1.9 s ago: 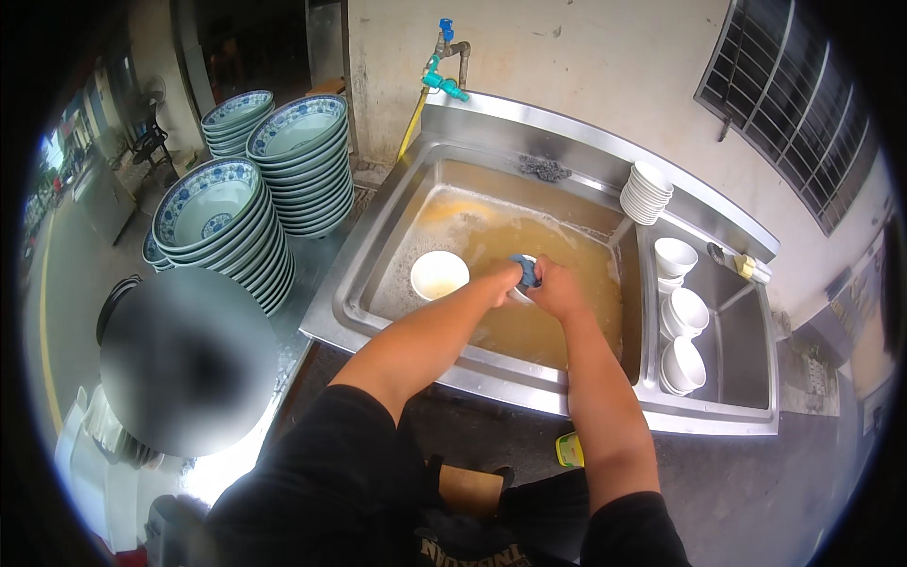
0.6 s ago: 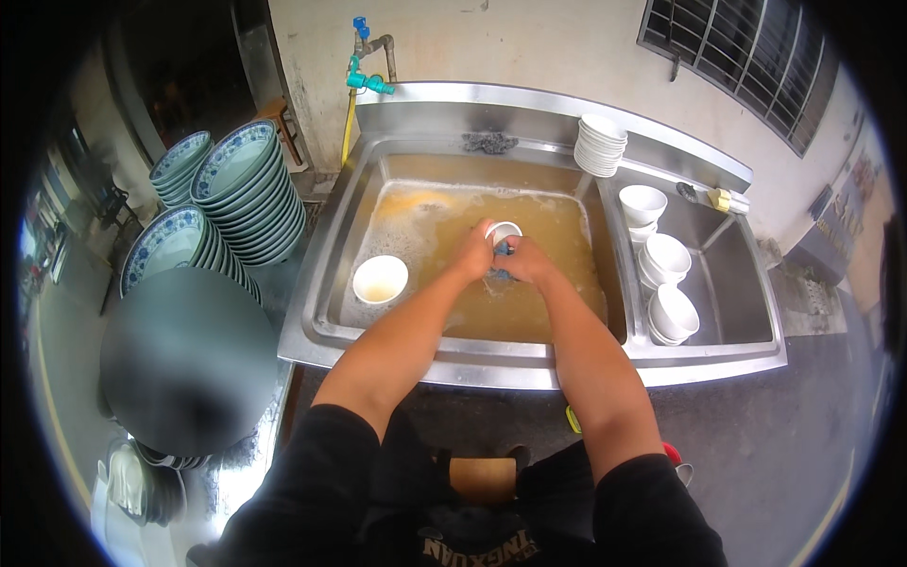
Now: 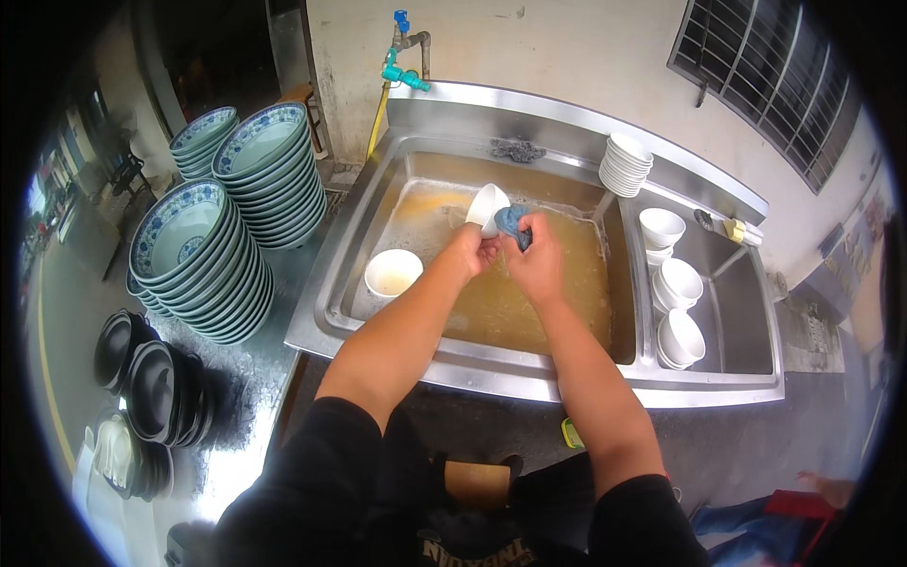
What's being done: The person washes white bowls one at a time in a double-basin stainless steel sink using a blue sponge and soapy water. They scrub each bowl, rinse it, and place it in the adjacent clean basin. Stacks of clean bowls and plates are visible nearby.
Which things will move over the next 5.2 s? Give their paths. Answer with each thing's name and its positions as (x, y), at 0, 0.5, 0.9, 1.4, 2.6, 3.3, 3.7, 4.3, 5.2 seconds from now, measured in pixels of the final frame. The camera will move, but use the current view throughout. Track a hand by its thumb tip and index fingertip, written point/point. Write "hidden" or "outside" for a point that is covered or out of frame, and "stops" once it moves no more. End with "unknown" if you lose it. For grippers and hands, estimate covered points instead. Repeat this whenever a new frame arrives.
blue cleaning cloth: (513, 223) (567, 223) (536, 223) (549, 235) (555, 303) (552, 262) (538, 286) (532, 276) (521, 259)
small white bowl: (488, 208) (543, 255) (502, 212) (514, 210) (532, 266) (553, 217) (659, 215) (671, 267) (690, 276)
left hand: (490, 228)/(500, 227) (537, 261)/(544, 264) (516, 234)/(518, 230) (525, 233)/(524, 235) (528, 250)/(521, 245) (560, 273)/(560, 271) (531, 292)/(518, 283) (488, 318)/(482, 313) (511, 268)/(513, 257)
right hand: (512, 243)/(526, 233) (565, 210)/(554, 214) (543, 211)/(540, 206) (545, 216)/(548, 209) (545, 267)/(555, 269) (569, 228)/(570, 219) (669, 216)/(677, 221) (692, 270)/(707, 275) (510, 269)/(517, 254)

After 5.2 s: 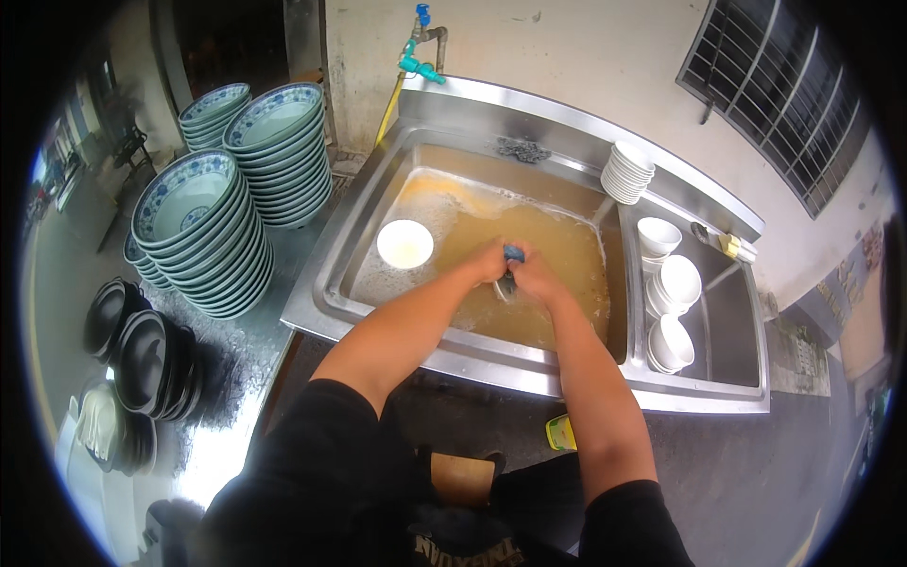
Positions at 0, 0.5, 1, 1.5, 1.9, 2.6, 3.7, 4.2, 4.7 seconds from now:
blue cleaning cloth: (513, 255) (523, 257) (525, 279) (527, 217) (548, 243) (518, 294) (543, 294) (540, 279) (524, 271)
small white bowl: (505, 281) (514, 268) (498, 222) (517, 243) (523, 239) (503, 258) hidden (524, 203) (536, 214)
left hand: (503, 265)/(505, 254) (514, 259)/(520, 258) (480, 213)/(486, 206) (527, 210)/(544, 222) (520, 209)/(533, 218) (504, 231)/(516, 252) (496, 277)/(495, 278) (502, 208)/(507, 198) (532, 261)/(534, 258)
right hand: (502, 264)/(509, 251) (519, 263)/(521, 254) (518, 274)/(526, 268) (531, 219)/(534, 210) (558, 224)/(554, 227) (514, 280)/(512, 271) (542, 269)/(537, 267) (536, 224)/(536, 237) (560, 222)/(559, 236)

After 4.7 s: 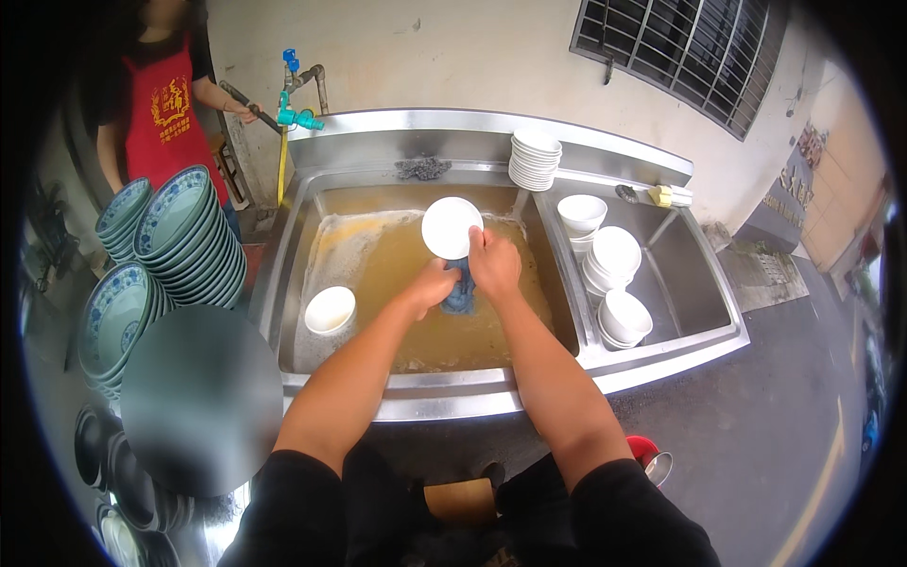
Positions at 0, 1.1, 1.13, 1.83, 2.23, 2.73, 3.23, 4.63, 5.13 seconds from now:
blue cleaning cloth: (458, 288) (477, 282) (475, 282) (445, 270) (437, 302) (436, 284) hidden (488, 261) (446, 286)
small white bowl: (452, 228) (620, 253) stops
small white bowl: (330, 310) (330, 310) (330, 310) (445, 293) (460, 298) (479, 285) (418, 235) (437, 275) (379, 278)
left hand: (462, 276)/(464, 272) (391, 260)/(383, 241) (384, 265)/(376, 247) (424, 277)/(422, 274) (436, 267)/(443, 279) (435, 253)/(451, 272) (377, 229)/(380, 225) (440, 237)/(452, 244) (398, 247)/(406, 248)
right hand: (480, 229)/(484, 242) (472, 286)/(479, 279) (478, 288)/(486, 279) (441, 276)/(455, 265) (431, 299)/(431, 291) (438, 280)/(437, 270) (445, 304)/(444, 296) (482, 240)/(496, 244) (443, 283)/(442, 263)

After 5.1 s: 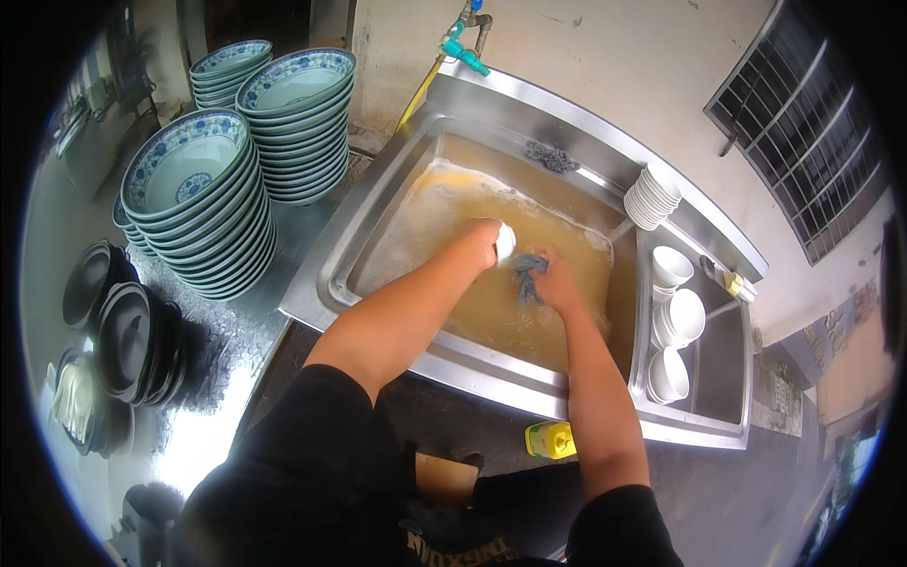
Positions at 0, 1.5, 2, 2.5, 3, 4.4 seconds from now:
blue cleaning cloth: (530, 275) (556, 232) (573, 237) (548, 234) (585, 265) (523, 271)
small white bowl: (503, 244) (533, 237) (544, 238) (538, 225) (557, 258) (515, 271)
left hand: (495, 218)/(501, 222) (526, 208)/(541, 214) (534, 205)/(551, 214) (525, 201)/(544, 207) (552, 220)/(560, 232) (526, 250)/(520, 258)
right hand: (528, 271)/(533, 252) (558, 229)/(573, 217) (576, 229)/(598, 224) (552, 235)/(564, 220) (597, 230)/(578, 236) (513, 278)/(525, 265)

